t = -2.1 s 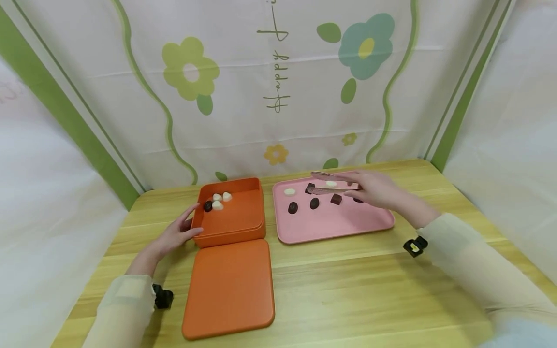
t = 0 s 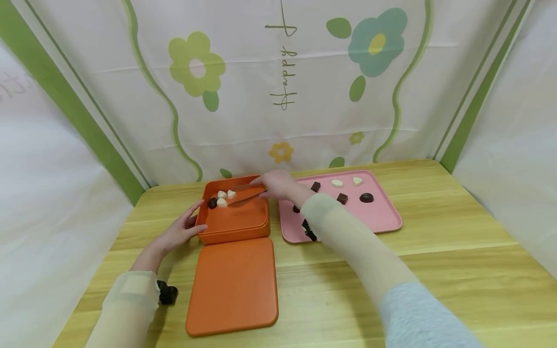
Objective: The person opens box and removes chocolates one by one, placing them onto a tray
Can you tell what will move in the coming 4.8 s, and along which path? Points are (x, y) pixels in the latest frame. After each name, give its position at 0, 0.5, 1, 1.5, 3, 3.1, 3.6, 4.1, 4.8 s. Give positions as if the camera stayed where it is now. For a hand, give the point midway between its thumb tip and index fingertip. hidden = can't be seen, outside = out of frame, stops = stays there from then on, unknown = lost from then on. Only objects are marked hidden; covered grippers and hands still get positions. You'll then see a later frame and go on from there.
metal tongs: (247, 191) (237, 198) (236, 199) (232, 202) (237, 194) (240, 193) (253, 186) (271, 183) (303, 193)
white heart-shaped chocolate: (222, 203) (222, 203) (222, 203) (219, 207) (222, 199) (223, 196) (234, 191) (251, 187) (280, 195)
right hand: (253, 193) (241, 198) (239, 200) (235, 202) (243, 194) (246, 193) (261, 186) (279, 185) (312, 195)

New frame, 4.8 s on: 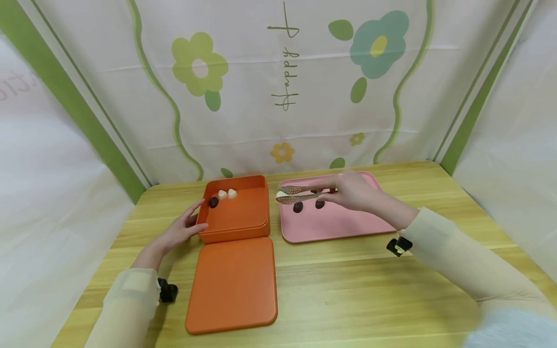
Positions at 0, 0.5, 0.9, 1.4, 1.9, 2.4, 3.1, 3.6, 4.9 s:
metal tongs: (304, 193) (317, 207) (324, 218) (323, 222) (323, 219) (316, 206) (285, 188) (261, 183) (241, 189)
white heart-shaped chocolate: (281, 195) (294, 208) (300, 219) (301, 224) stops
right hand: (313, 196) (327, 209) (333, 220) (330, 222) (331, 220) (323, 208) (291, 190) (268, 184) (246, 189)

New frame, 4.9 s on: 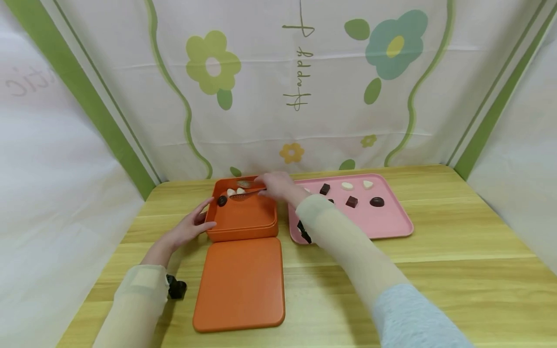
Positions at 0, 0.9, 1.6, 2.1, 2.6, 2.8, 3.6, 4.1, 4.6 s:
metal tongs: (251, 189) (248, 194) (248, 193) (258, 184) (278, 179) (278, 181) (268, 191) stops
white heart-shaped chocolate: (240, 191) (239, 196) (237, 194) (243, 186) (258, 199) stops
right hand: (255, 189) (253, 195) (253, 193) (263, 184) (282, 180) (282, 183) (273, 191) stops

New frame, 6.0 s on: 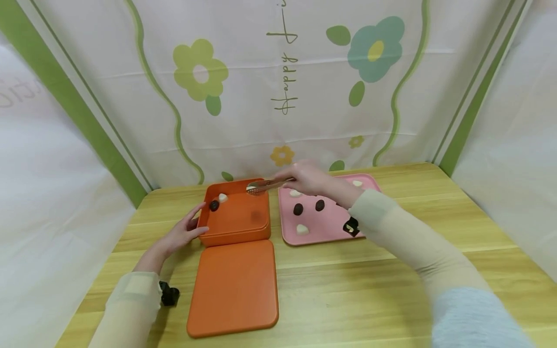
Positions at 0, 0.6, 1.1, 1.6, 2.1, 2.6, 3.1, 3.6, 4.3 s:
metal tongs: (270, 185) (306, 186) (338, 202) (349, 220) (350, 220) (349, 218) (354, 212) (349, 217) (349, 210)
white heart-shaped chocolate: (251, 188) (284, 189) (314, 203) (324, 220) (326, 221) (325, 223) (325, 220) (326, 219) (326, 213)
right hand: (277, 185) (316, 187) (349, 204) (359, 222) (359, 222) (359, 219) (362, 215) (358, 219) (357, 214)

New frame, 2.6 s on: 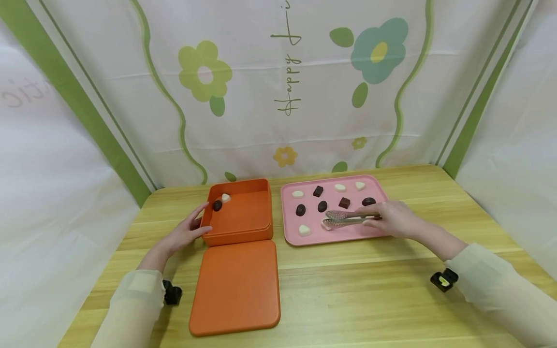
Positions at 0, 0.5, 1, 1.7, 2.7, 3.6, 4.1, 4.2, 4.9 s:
metal tongs: (352, 218) (356, 213) (351, 218) (351, 211) (350, 218) (353, 219) (354, 215) (353, 217) (337, 208)
right hand: (361, 220) (365, 216) (361, 220) (359, 215) (361, 221) (363, 221) (365, 219) (364, 220) (346, 210)

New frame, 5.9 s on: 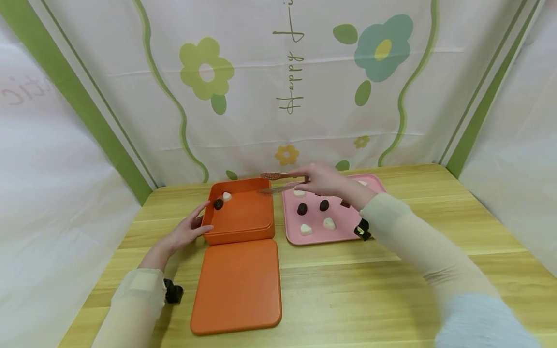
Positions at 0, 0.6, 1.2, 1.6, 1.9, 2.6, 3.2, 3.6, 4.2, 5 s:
metal tongs: (285, 183) (251, 187) (242, 193) (236, 198) (234, 199) (233, 201) (232, 203) (236, 202) (253, 195) (270, 186)
dark oval chocolate: (218, 204) (218, 204) (218, 204) (218, 204) (218, 204) (219, 205) (220, 204) (226, 203) (239, 197) (250, 191)
right hand: (290, 183) (258, 188) (246, 194) (241, 198) (237, 198) (236, 201) (234, 203) (241, 201) (257, 195) (277, 186)

